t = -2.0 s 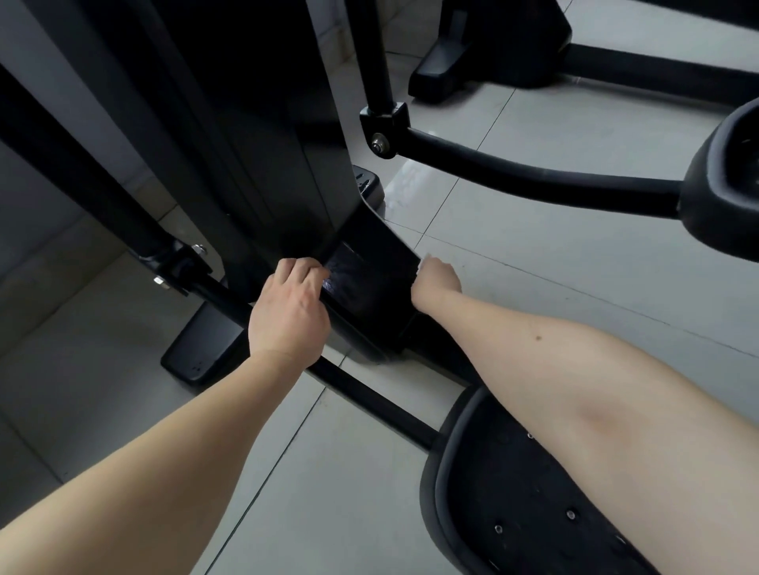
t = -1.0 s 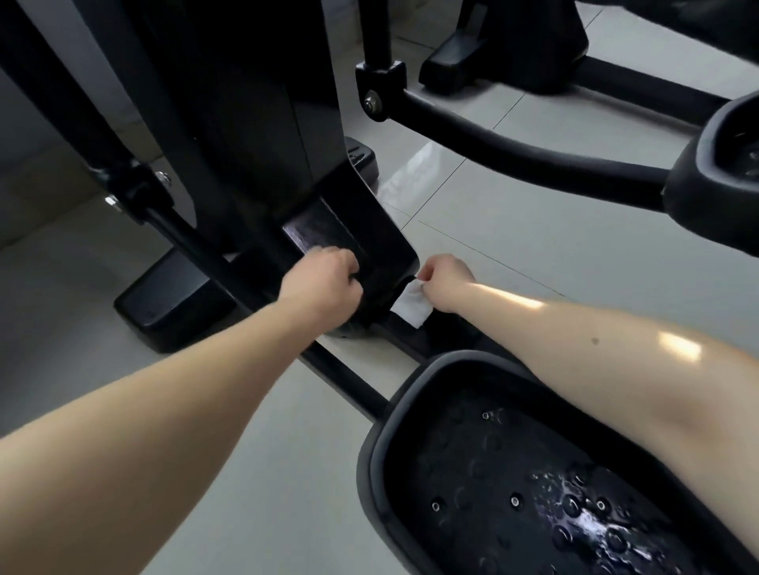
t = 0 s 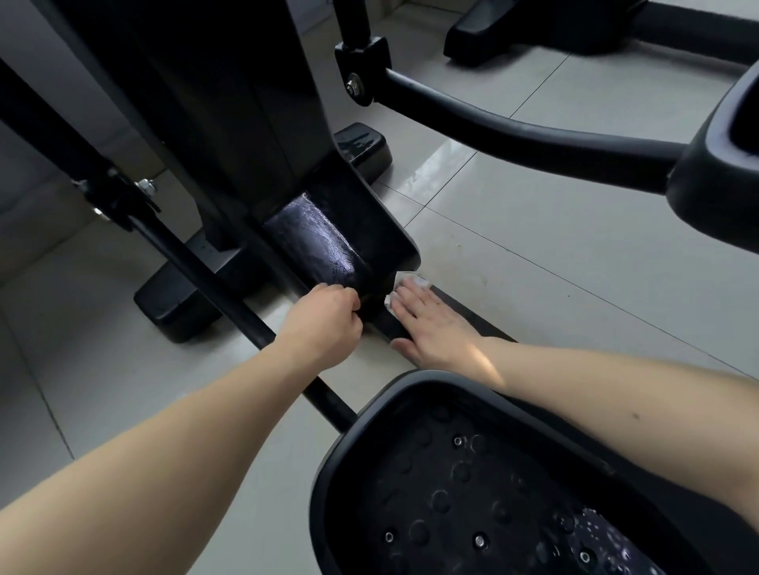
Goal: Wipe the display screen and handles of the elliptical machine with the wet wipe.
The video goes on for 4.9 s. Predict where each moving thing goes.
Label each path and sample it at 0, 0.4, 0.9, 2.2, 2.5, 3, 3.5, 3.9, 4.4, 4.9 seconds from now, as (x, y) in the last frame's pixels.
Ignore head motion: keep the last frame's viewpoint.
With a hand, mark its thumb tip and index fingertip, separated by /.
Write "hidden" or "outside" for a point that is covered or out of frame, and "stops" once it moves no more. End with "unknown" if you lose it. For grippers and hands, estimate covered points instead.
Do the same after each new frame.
white wet wipe: (406, 293) (405, 296) (479, 326) (487, 371) (444, 314) (495, 343) (518, 392) (600, 447) (606, 432) (595, 442)
left hand: (349, 310)/(354, 302) (350, 316)/(358, 309) (374, 311)/(381, 306) (389, 316)/(396, 312) (405, 308)/(412, 304) (444, 314)/(451, 311) (454, 319)/(460, 318) (480, 312)/(483, 312) (560, 350)/(548, 342) (566, 377)/(549, 383)
right hand: (387, 342)/(399, 310) (395, 335)/(395, 291) (484, 368)/(469, 323) (501, 421)/(471, 380) (439, 354)/(433, 309) (498, 386)/(485, 338) (534, 444)/(499, 406) (619, 512)/(580, 456) (616, 487)/(590, 424) (621, 497)/(573, 445)

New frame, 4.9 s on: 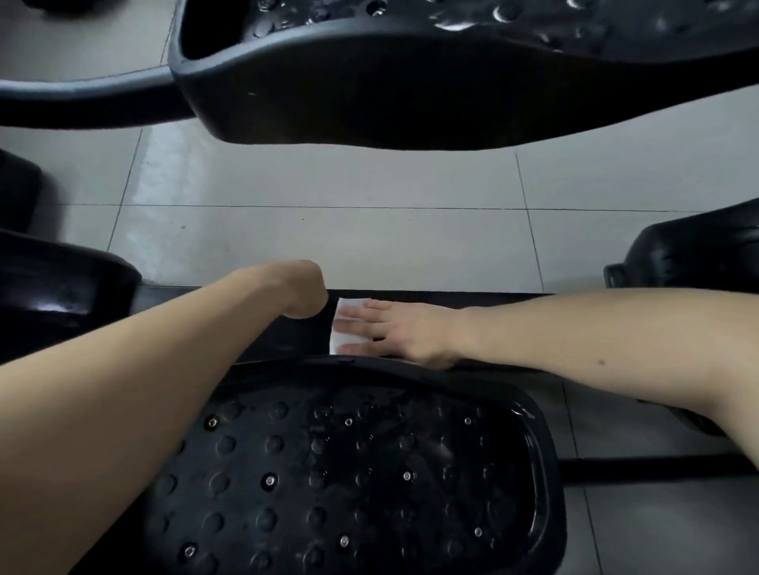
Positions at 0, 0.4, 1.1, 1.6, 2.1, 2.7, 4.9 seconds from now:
white wet wipe: (351, 326) (466, 335) (399, 325) (499, 328) (571, 314) (507, 348) (138, 327)
left hand: (304, 294)/(301, 305) (349, 288)/(350, 300) (370, 280)/(376, 294) (388, 296)/(397, 308) (414, 305)/(418, 311) (427, 312)/(427, 317) (26, 357)/(44, 365)
right hand: (381, 351)/(342, 339) (485, 363)/(451, 337) (429, 344)/(390, 337) (507, 367)/(486, 326) (537, 326)/(570, 294) (507, 374)/(500, 336) (158, 354)/(125, 333)

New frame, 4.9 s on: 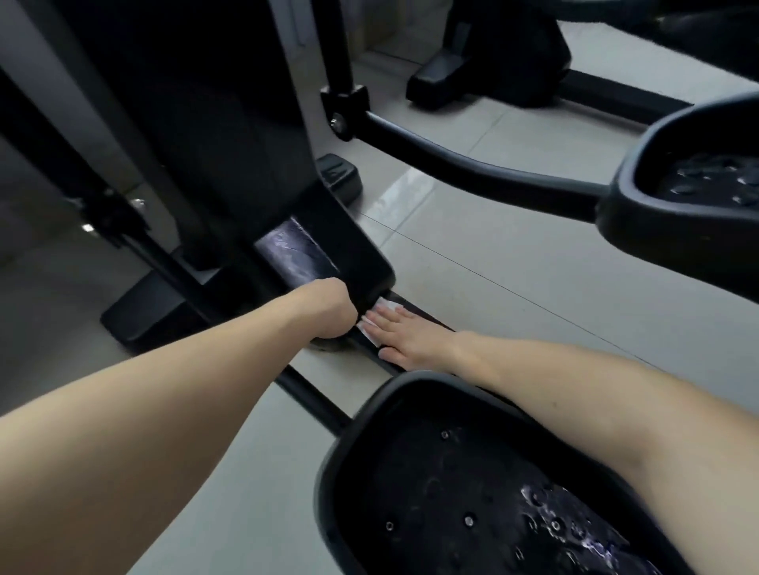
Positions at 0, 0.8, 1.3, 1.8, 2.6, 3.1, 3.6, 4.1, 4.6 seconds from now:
white wet wipe: (379, 320) (310, 284) hidden hidden hidden hidden hidden hidden hidden
left hand: (339, 302)/(336, 312) (300, 274)/(302, 264) unknown
right hand: (381, 347)/(367, 318) (317, 269)/(310, 278) unknown

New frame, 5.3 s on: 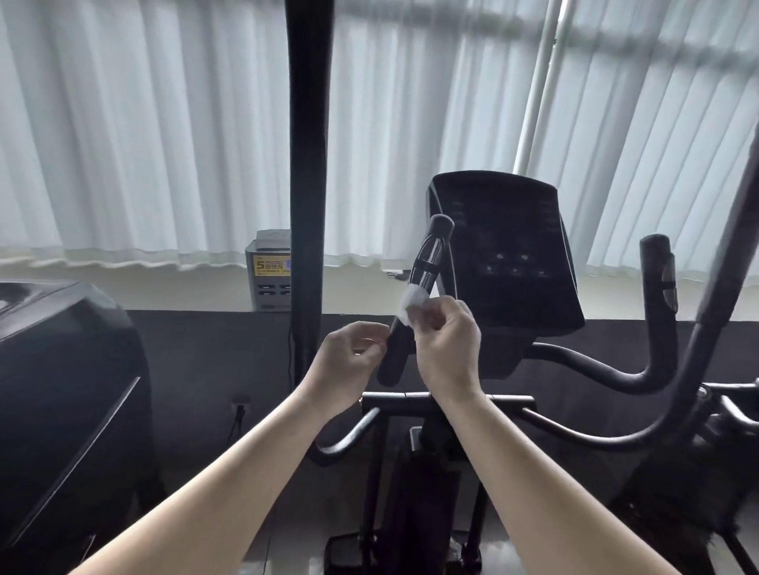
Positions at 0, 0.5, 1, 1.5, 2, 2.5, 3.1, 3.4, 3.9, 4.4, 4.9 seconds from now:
white wet wipe: (413, 303) (414, 314) (404, 368) (401, 382) (403, 374) (412, 343) (407, 371) (395, 394) (368, 402) (376, 358) (392, 340)
left hand: (382, 345)/(394, 332) (376, 360)/(386, 346) (381, 374)/(386, 360) (385, 379)/(386, 367) (385, 378)/(386, 367) (384, 379)/(382, 371) (386, 378)/(385, 369) (378, 391)/(372, 382) (363, 399)/(362, 396) (371, 362)/(374, 359) (385, 344)/(387, 344)
right hand: (412, 306)/(414, 317) (417, 316)/(420, 319) (406, 368)/(406, 365) (400, 380)/(398, 376) (405, 378)/(402, 370) (409, 355)/(407, 347) (406, 375)/(404, 369) (397, 401)/(394, 401) (388, 410)/(378, 399) (415, 388)/(406, 368) (423, 392)/(413, 376)

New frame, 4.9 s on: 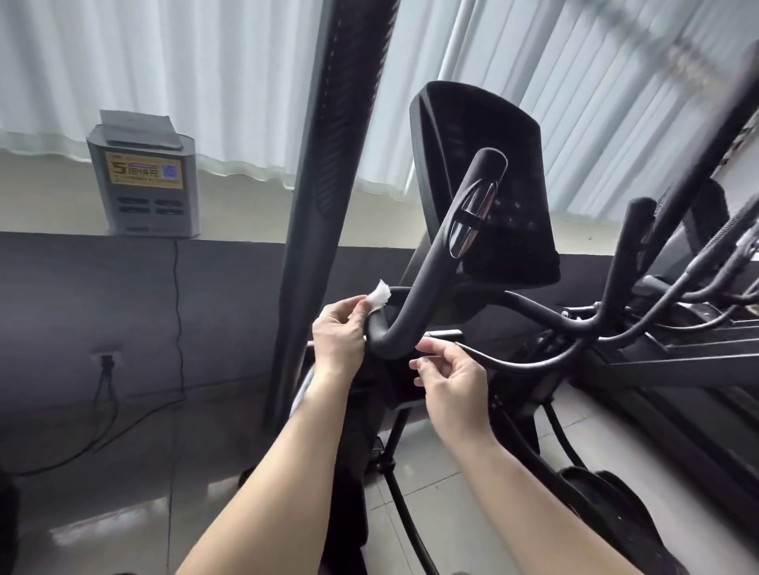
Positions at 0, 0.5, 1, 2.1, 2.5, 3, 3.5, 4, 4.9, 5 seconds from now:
white wet wipe: (376, 298) (381, 303) (380, 304) (367, 436) (333, 390) (327, 235) outside outside outside outside
left hand: (368, 302)/(369, 302) (371, 298)/(370, 302) (378, 303)/(376, 306) (362, 421)/(360, 429) (345, 382)/(320, 347) (285, 216)/(293, 222) outside outside outside outside
right hand: (425, 362)/(416, 344) (424, 368)/(413, 354) (415, 375)/(403, 359) (385, 413)/(375, 419) (358, 366)/(352, 370) (377, 226)/(375, 235) outside outside outside outside

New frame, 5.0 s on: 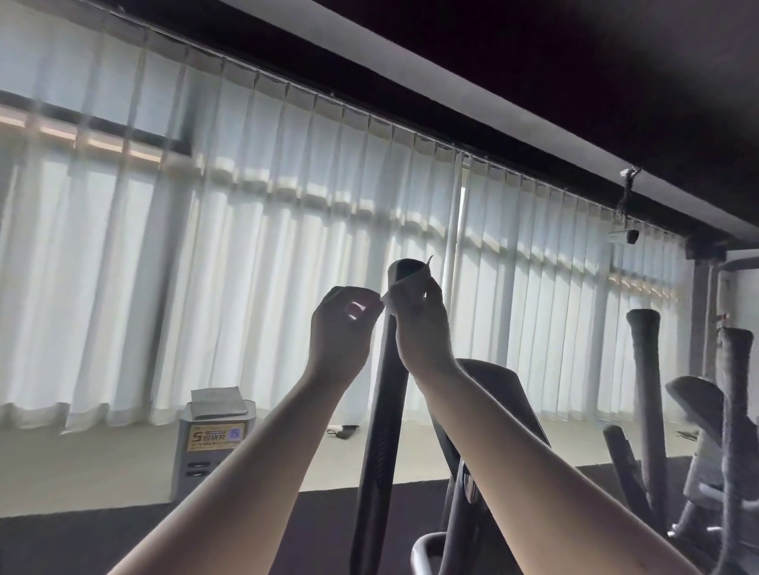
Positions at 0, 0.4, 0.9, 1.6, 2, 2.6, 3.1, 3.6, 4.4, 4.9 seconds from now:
white wet wipe: (407, 285) (408, 293) (405, 337) (376, 315) (365, 364) (359, 391) (362, 447) (383, 462) (386, 529) (395, 510)
left hand: (379, 301)/(383, 306) (362, 306)/(370, 307) (365, 310)/(373, 312) (340, 341)/(352, 337) (306, 362)/(319, 355) (300, 403)/(315, 394) (323, 441)/(339, 432) (354, 472)/(369, 459) (356, 518)/(372, 482) (358, 545)/(374, 492)
right hand: (395, 292)/(399, 298) (404, 295)/(411, 276) (418, 339)/(411, 315) (399, 318)/(375, 302) (387, 363)/(381, 378) (379, 376)/(377, 393) (387, 480)/(353, 458) (395, 474)/(384, 475) (392, 528)/(379, 536) (381, 512)/(369, 506)

